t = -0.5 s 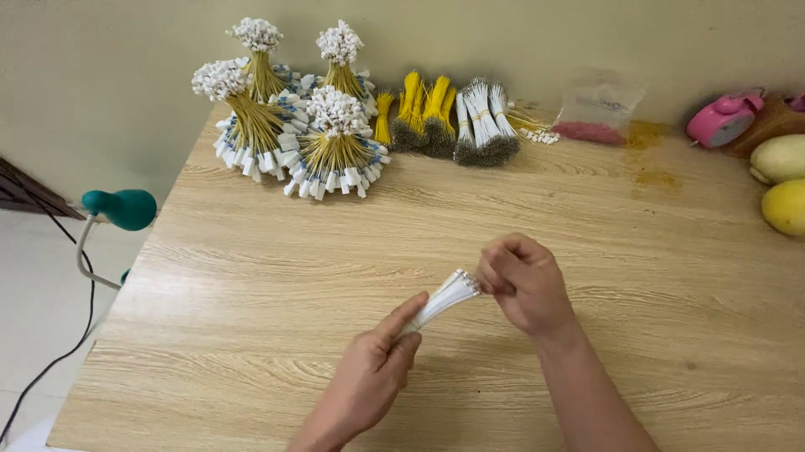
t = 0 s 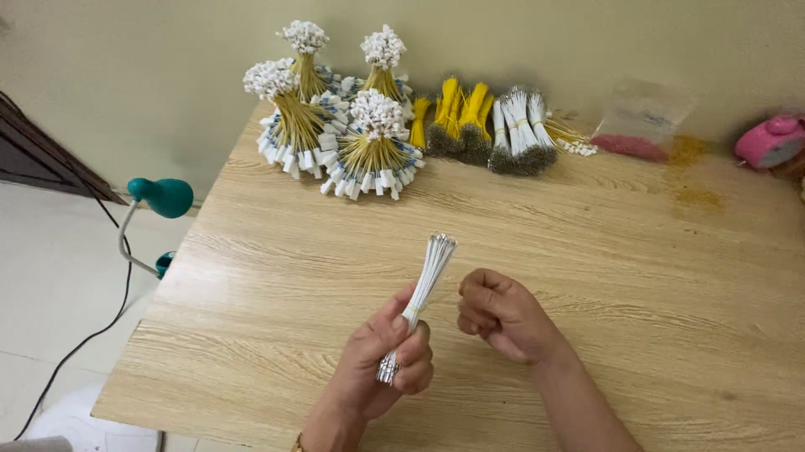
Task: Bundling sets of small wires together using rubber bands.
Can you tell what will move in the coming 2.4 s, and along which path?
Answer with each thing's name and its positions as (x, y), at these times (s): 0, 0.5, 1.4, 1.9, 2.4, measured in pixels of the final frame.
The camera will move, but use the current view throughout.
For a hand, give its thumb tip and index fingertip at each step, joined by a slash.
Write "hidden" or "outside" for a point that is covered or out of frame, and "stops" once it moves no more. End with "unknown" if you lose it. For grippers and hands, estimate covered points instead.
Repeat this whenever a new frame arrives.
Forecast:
bundle of white wires: (415, 308) (427, 303) (475, 369) (432, 305) (511, 400)
thin yellow rubber band: (420, 310) (426, 304) (483, 334) (437, 294) hidden
left hand: (398, 317)/(427, 283) (405, 309)/(436, 273) (454, 385)/(478, 346) (431, 325)/(429, 283) (460, 332)/(464, 298)
right hand: (476, 283)/(475, 294) (448, 312)/(447, 291) (505, 266)/(499, 270) (461, 310)/(460, 302) (568, 236)/(558, 236)

